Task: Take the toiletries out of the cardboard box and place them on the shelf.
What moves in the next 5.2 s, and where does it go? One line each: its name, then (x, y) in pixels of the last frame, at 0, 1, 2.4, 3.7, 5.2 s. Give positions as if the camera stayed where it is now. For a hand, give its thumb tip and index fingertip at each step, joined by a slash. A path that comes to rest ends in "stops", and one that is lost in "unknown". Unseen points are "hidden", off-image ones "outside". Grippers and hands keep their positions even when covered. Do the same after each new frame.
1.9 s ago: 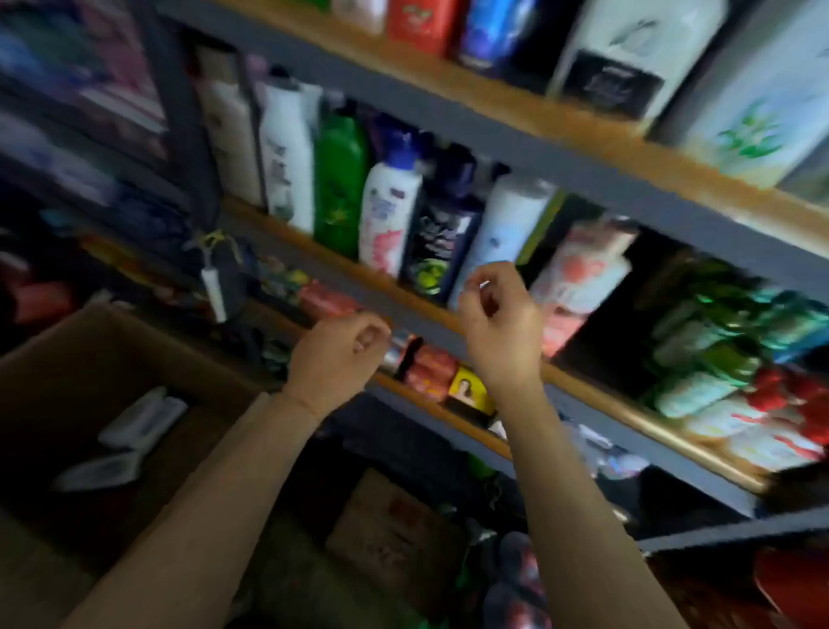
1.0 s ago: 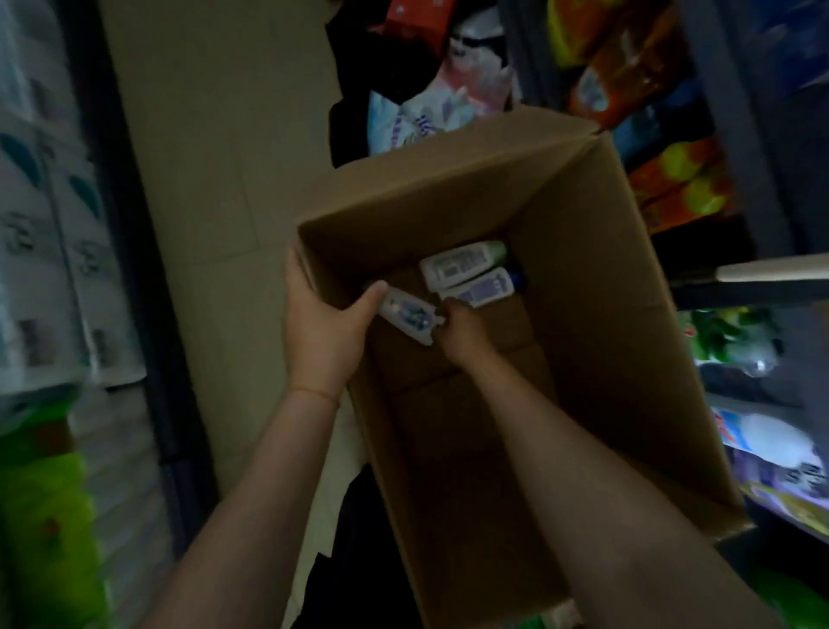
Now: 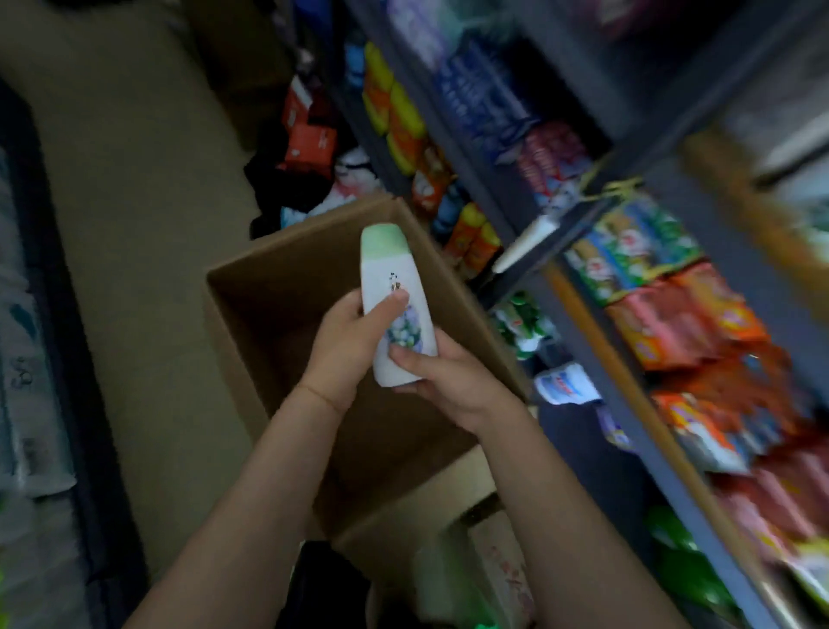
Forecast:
large open cardboard box: (356, 376) hidden hidden (392, 379) (387, 381)

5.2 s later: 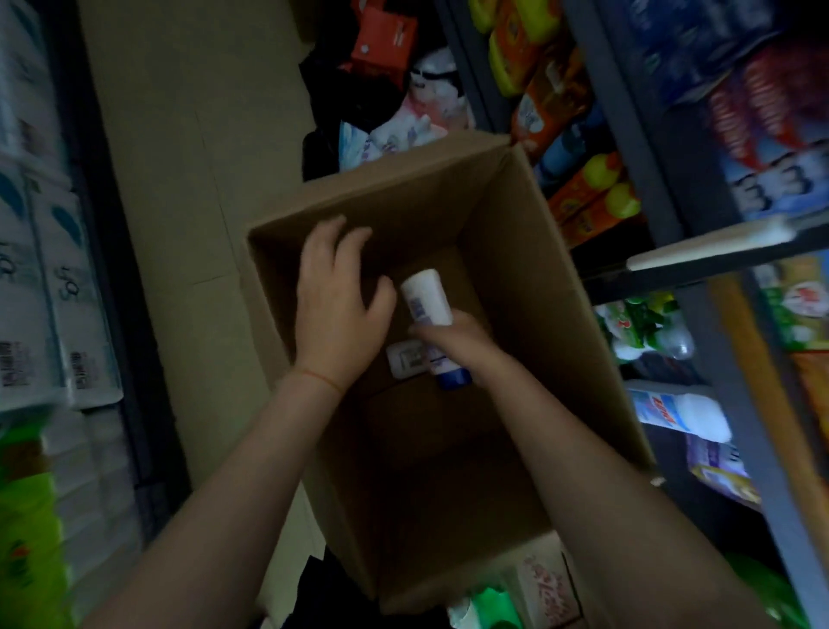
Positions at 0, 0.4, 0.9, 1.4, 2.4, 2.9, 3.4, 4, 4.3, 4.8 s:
white Safeguard bottle with blue cap: (435, 328) (683, 544) hidden hidden hidden hidden hidden hidden hidden hidden
white bottle with green cap: (409, 358) (409, 358) (409, 358) (409, 358) (409, 358) (409, 358) (409, 358) (416, 354) (413, 357) (407, 384)
large open cardboard box: (447, 370) (412, 331) (412, 331) (412, 331) (412, 331) (412, 331) (412, 331) (465, 344) (454, 352) (427, 362)
left hand: (384, 278)/(364, 231) (739, 430)/(688, 408) unknown
right hand: (410, 331)/(421, 321) (827, 613)/(796, 569) unknown

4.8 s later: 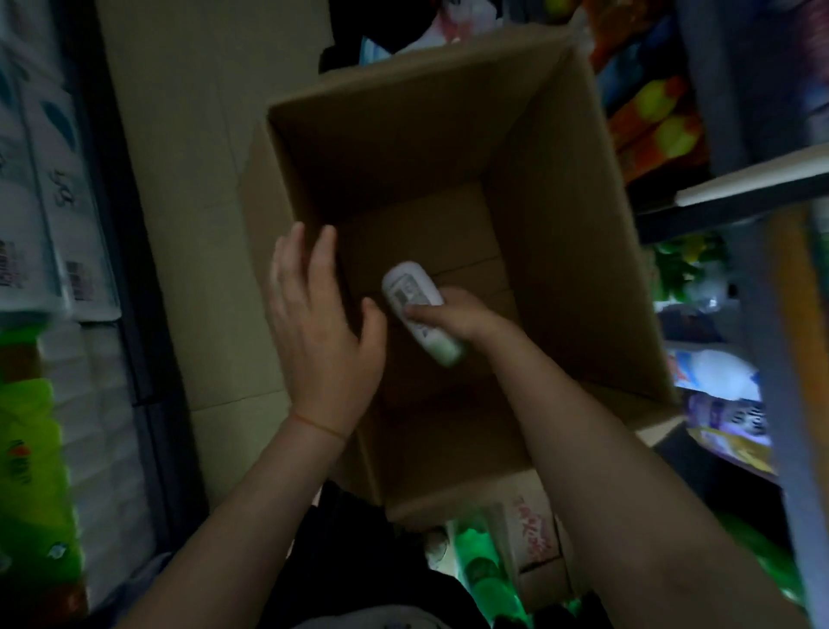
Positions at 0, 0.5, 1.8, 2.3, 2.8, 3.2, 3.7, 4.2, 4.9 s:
white bottle with green cap: (422, 313) outside hidden hidden hidden hidden hidden hidden hidden
large open cardboard box: (453, 279) (692, 437) stops
left hand: (364, 299)/(323, 230) outside unknown
right hand: (405, 314)/(415, 310) outside unknown

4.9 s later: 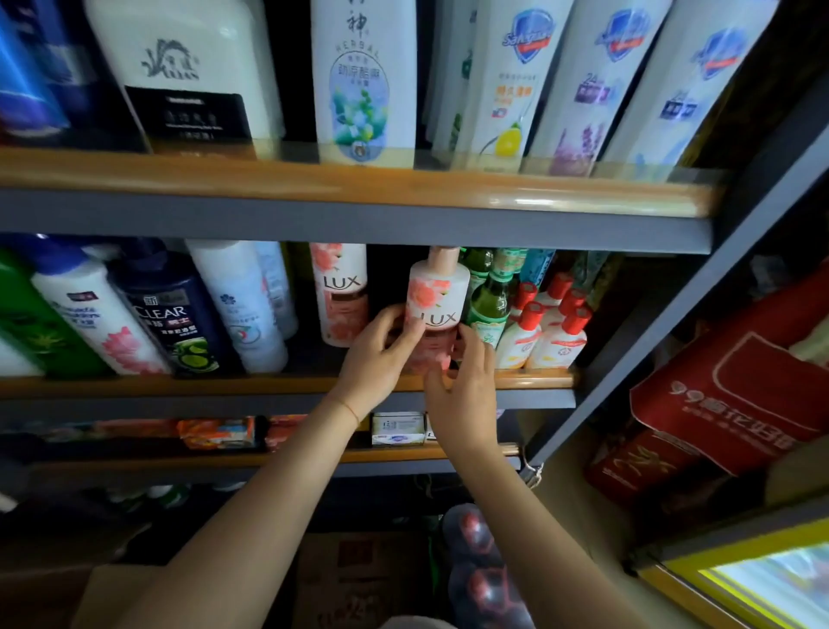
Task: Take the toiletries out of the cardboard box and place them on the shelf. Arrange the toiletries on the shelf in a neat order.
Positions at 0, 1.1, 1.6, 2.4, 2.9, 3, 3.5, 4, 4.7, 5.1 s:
pink LUX pump bottle: (434, 311) (431, 313) (419, 314) (399, 325) stops
pink LUX pump bottle: (341, 292) (355, 311) (356, 311) (344, 325) stops
pale blue bottle: (240, 306) (240, 306) (240, 306) (240, 306) (246, 300) (244, 301) (226, 318) stops
white pump bottle with black label: (188, 62) (188, 62) (188, 62) (188, 62) (188, 62) (188, 62) (188, 62) (209, 48) (176, 37) outside
left hand: (422, 322)/(422, 312) (365, 298)/(356, 289) (373, 343)/(354, 294) (316, 346)/(301, 318) (234, 361)/(225, 315) (231, 366)/(224, 316) outside/(12, 77) (27, 145)/(68, 124) outside (74, 20)/outside
right hand: (439, 362)/(456, 324) (427, 312)/(480, 270) (401, 271)/(432, 282) (398, 316)/(411, 323) (259, 373)/(262, 323) (256, 377)/(256, 324) (162, 149)/(148, 85) outside outside/(204, 9) outside/(157, 11)

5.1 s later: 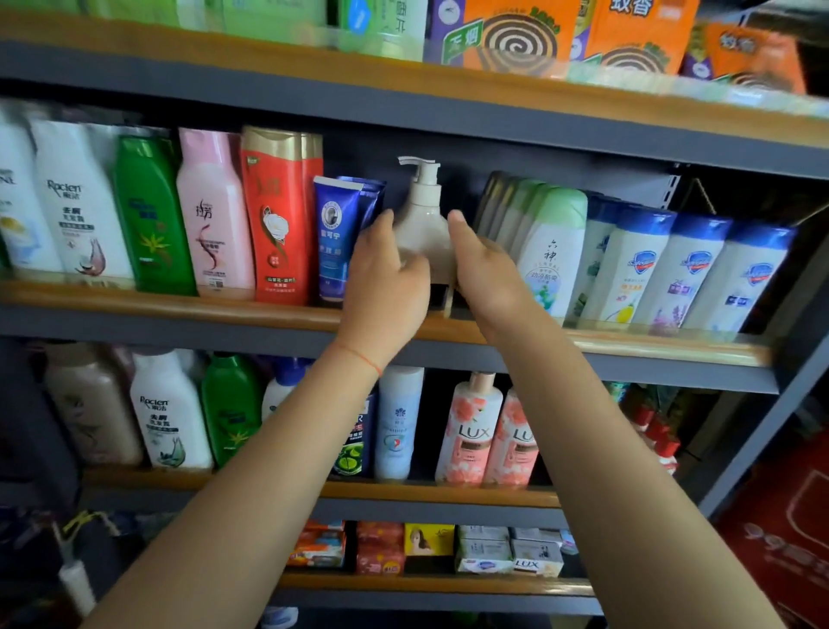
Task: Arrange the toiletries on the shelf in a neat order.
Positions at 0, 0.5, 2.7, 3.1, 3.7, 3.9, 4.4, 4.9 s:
white bottle with green cap: (553, 254) (547, 257) (531, 257) (545, 251) stops
Safeguard bottle with lemon label: (631, 268) (631, 268) (631, 268) (631, 268) (643, 263) (637, 262) (727, 279) (727, 279)
row of white bottles with green caps: (505, 214) (517, 191) (532, 182) (559, 233) stops
left hand: (414, 254)/(395, 208) (544, 189)/(533, 208) (536, 187)/(562, 216) (614, 257)/(607, 226) (652, 243)/(618, 245) (641, 228)/(618, 245) (712, 265)/(715, 239) (704, 255)/(708, 211)
right hand: (447, 215)/(433, 243) (596, 210)/(566, 223) unknown

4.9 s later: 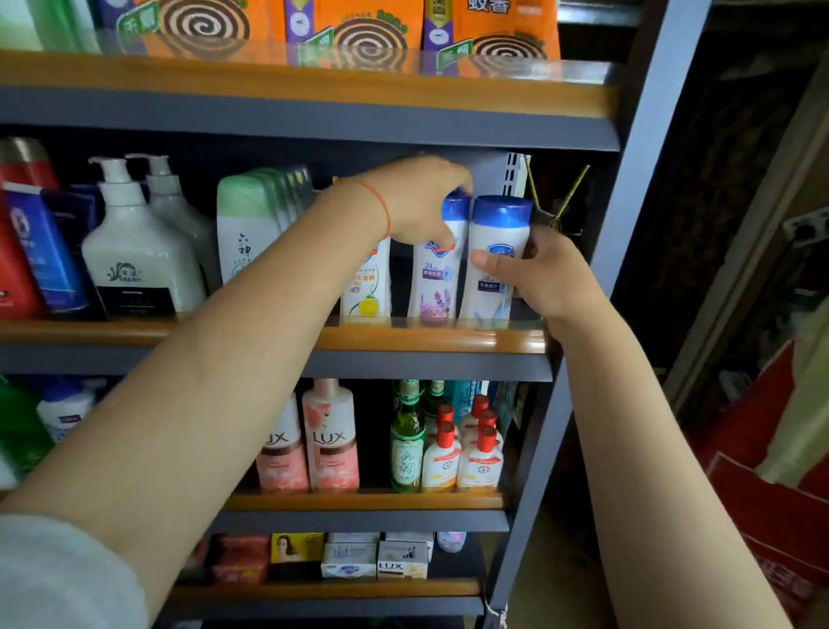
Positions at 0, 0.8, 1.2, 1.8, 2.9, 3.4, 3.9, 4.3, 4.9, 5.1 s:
white Safeguard bottle with blue cap: (494, 261) (495, 249) (498, 260) (525, 257) stops
Safeguard bottle with lemon label: (368, 283) (368, 283) (368, 283) (368, 283) (399, 244) (441, 248) (451, 258) (464, 258) (471, 258) (471, 258)
Safeguard bottle with lavender label: (438, 266) (461, 217) (483, 208) (499, 220) (499, 220) (499, 220) (499, 220) (499, 220) hidden hidden
Safeguard bottle with lavender label: hidden (375, 208) (375, 208) (375, 208) (375, 208) (375, 208) (375, 208) (375, 208) (363, 231) (359, 234)
left hand: (453, 237)/(464, 188) (508, 221)/(471, 210) (531, 241)/(492, 218) (536, 253)/(487, 212) (392, 251)/(390, 247) (448, 254)/(437, 253) (497, 224)/(467, 219) (494, 211)/(460, 213) (363, 163)/(372, 215) (366, 148)/(387, 206)
right hand: (471, 257)/(488, 243) (461, 278)/(498, 255) (496, 347)/(505, 302) (506, 352)/(504, 304) (405, 269)/(407, 249) (444, 282)/(455, 249) (508, 337)/(504, 298) (504, 326)/(501, 298) (381, 176)/(357, 225) (380, 175)/(350, 222)

